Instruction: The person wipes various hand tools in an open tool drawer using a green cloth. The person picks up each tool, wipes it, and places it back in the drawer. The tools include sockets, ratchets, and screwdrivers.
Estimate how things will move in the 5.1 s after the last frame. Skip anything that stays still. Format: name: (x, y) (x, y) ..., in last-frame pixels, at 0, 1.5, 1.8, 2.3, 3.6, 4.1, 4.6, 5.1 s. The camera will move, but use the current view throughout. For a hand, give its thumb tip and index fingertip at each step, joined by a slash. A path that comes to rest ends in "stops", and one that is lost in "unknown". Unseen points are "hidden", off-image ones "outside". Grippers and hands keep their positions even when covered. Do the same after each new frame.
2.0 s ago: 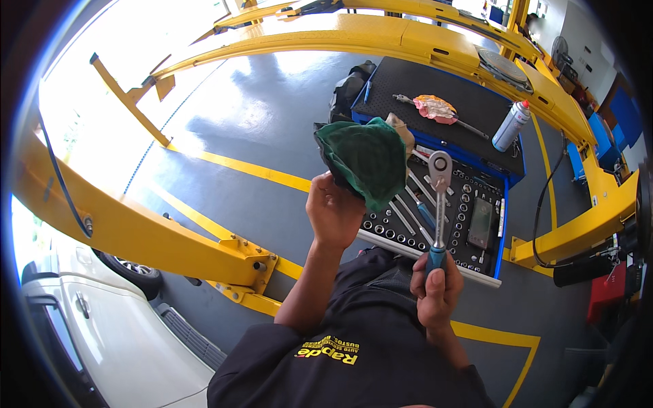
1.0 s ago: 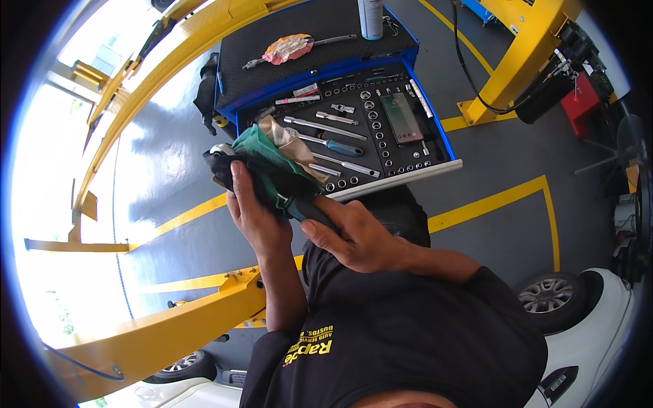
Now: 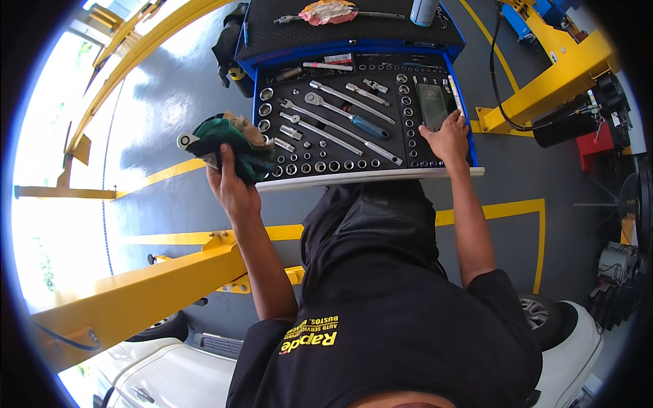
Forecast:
green, black and beige cloth: (233, 145) (279, 157) (276, 159) (273, 156) (308, 148) (349, 161) (385, 168) (347, 149)
ratchet with teal handle: (219, 153) (268, 156) (267, 155) (262, 154) (301, 152) (329, 155) (376, 175) (361, 166)
smartphone: (433, 106) (319, 115) (320, 114) (321, 115) (314, 110) stops
left hand: (220, 147)/(222, 137) (263, 154)/(276, 146) (248, 153)/(273, 145) (254, 152)/(267, 144) (271, 141)/(288, 121) (320, 142)/(346, 152) (379, 172)/(382, 163) (289, 148)/(323, 128)
right hand: (421, 128)/(460, 111) (320, 130)/(339, 103) (324, 122)/(339, 103) (335, 116)/(336, 105) (335, 192)/(334, 169) (356, 217)/(352, 196) (399, 200)/(400, 165) (391, 196)/(402, 146)

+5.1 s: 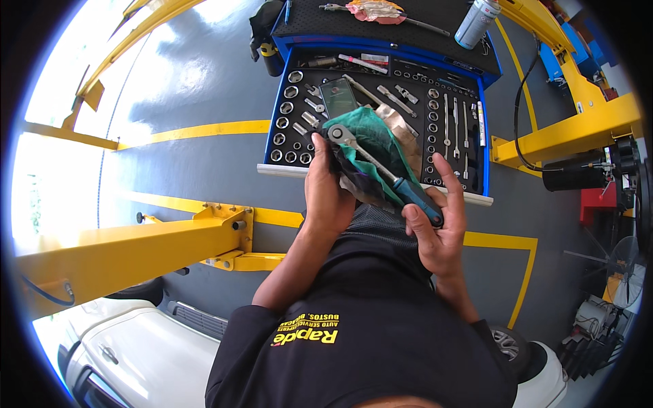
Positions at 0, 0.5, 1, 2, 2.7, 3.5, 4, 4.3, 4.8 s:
green, black and beige cloth: (372, 151) (347, 173) (364, 158) (364, 161) (362, 160) (359, 159) (358, 158) (361, 159) (390, 163)
ratchet with teal handle: (384, 171) (387, 182) (508, 149) (474, 161) (473, 159) (473, 159) (474, 160) (475, 162) (479, 156)
left hand: (314, 135)/(353, 124) (313, 135)/(348, 143) (351, 129)/(360, 135) (351, 135)/(363, 144) (353, 134)/(362, 142) (347, 132)/(357, 137) (338, 129)/(355, 136) (342, 130)/(358, 139) (353, 131)/(387, 124)
right hand: (409, 208)/(429, 162) (419, 204)/(431, 180) (518, 123)/(523, 107) (477, 139)/(476, 122) (474, 141)/(478, 127) (479, 134)/(477, 126) (476, 116)/(473, 104) (476, 130)/(474, 128) (464, 164)/(471, 165)

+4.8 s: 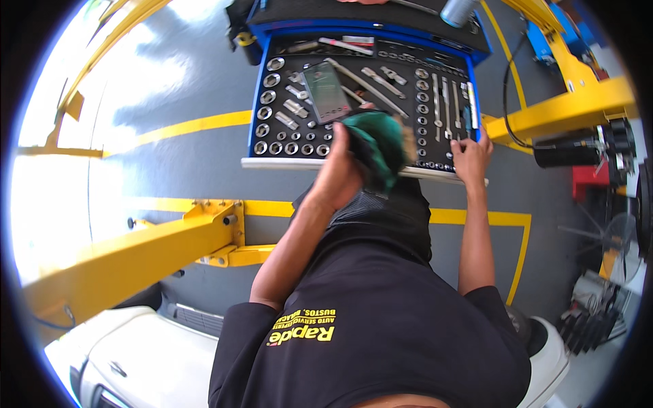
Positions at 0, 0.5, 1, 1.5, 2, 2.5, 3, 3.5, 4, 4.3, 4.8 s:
green, black and beige cloth: (377, 148) (375, 151) (396, 158) (396, 91) (408, 59) (405, 61) (391, 60) (404, 69) (401, 66) (396, 68) (383, 62)
short steel socket extension: hidden hidden hidden (453, 115) hidden hidden hidden hidden hidden (392, 79) (381, 64)
left hand: (336, 118)/(371, 107) (311, 129)/(364, 122) (397, 168)/(405, 153) (388, 63)/(405, 88) (409, 66)/(412, 62) (405, 71)/(406, 57) (382, 55)/(397, 68) (406, 62)/(413, 73) (400, 59)/(409, 64) (380, 47)/(399, 51) (366, 51)/(383, 42)
right hand: (453, 142)/(461, 143) (461, 135)/(469, 137) (400, 157)/(400, 154) (441, 98)/(438, 89) (419, 69)/(425, 54) (418, 61)/(424, 47) (399, 66)/(408, 46) (412, 68)/(412, 52) (417, 59)/(410, 49) (406, 66)/(403, 61) (380, 80)/(391, 64)

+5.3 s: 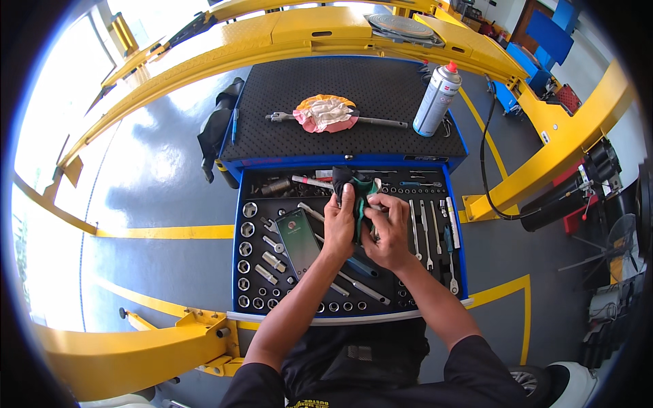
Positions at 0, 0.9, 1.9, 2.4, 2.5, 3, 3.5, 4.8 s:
green, black and beige cloth: (359, 197) (363, 200) (247, 178) (234, 175) (226, 179) (225, 183) (232, 197) (365, 172)
smartphone: (300, 242) (300, 242) (300, 242) (300, 242) (297, 242) (287, 185) (262, 137) (260, 142)
left hand: (348, 185)/(360, 186) (355, 194)/(364, 196) (225, 164)/(231, 151) (219, 176)/(226, 164) (215, 181)/(221, 166) (215, 189)/(215, 170) (214, 185)/(227, 167) (363, 194)/(347, 165)
right hand: (368, 224)/(365, 210) (367, 226)/(360, 201) (333, 261)/(322, 261) (310, 263)/(331, 217) (297, 268)/(318, 216) (282, 214)/(308, 181) (248, 153)/(271, 131) (363, 182)/(354, 181)

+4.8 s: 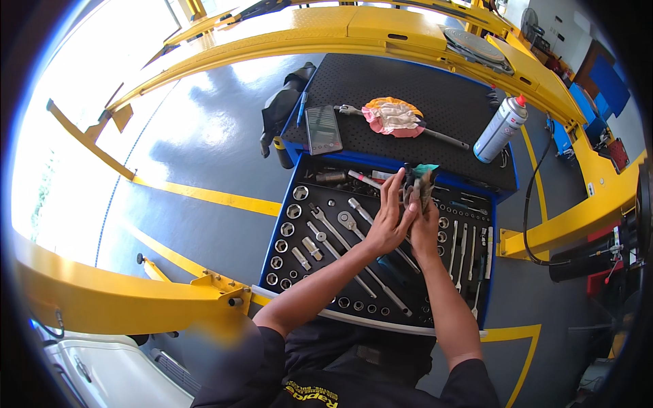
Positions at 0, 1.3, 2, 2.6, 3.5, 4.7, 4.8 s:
green, black and beige cloth: (419, 184) (417, 180) (401, 179) (425, 180) (417, 188) (420, 184) (421, 185)
left hand: (414, 204)/(404, 173) (406, 202)/(407, 182) (388, 189)/(394, 170) (418, 218)/(418, 183) (401, 194)/(402, 177) (403, 190)/(417, 188) (415, 202)/(427, 200)
right hand: (415, 192)/(407, 190) (411, 186)/(402, 183) (414, 189)/(399, 183) (425, 188)/(415, 181) (440, 187)/(417, 178) (422, 193)/(416, 197) (422, 196)/(415, 195)

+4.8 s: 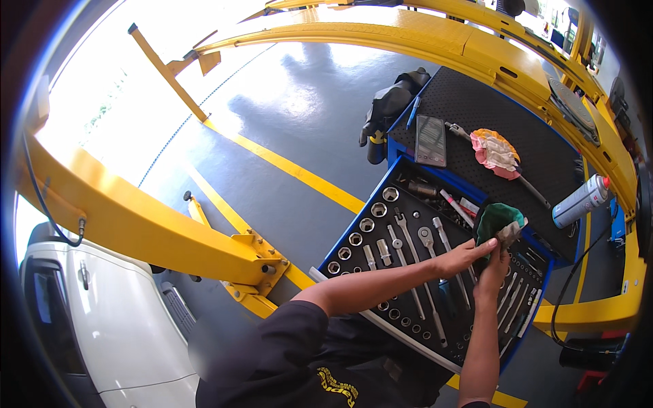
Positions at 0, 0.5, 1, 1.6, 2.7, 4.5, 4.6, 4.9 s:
green, black and beige cloth: (500, 226) (468, 208) (514, 228) (474, 213) (477, 216) (491, 226) (489, 225) (483, 227)
short steel socket extension: hidden hidden (492, 232) (476, 235) (488, 230) hidden hidden (466, 229)
left hand: (492, 241)/(500, 242) (465, 200)/(479, 218) (485, 247)/(500, 220) (475, 211)/(471, 216) (451, 188)/(476, 201) (480, 224)/(487, 222) (482, 229)/(486, 227) (463, 196)/(477, 214)
right hand: (497, 238)/(489, 234) (464, 240)/(475, 220) (509, 235)/(505, 231) (473, 240)/(486, 228) (485, 236)/(489, 234) (468, 243)/(476, 249) (464, 244)/(473, 249) (457, 243)/(465, 252)

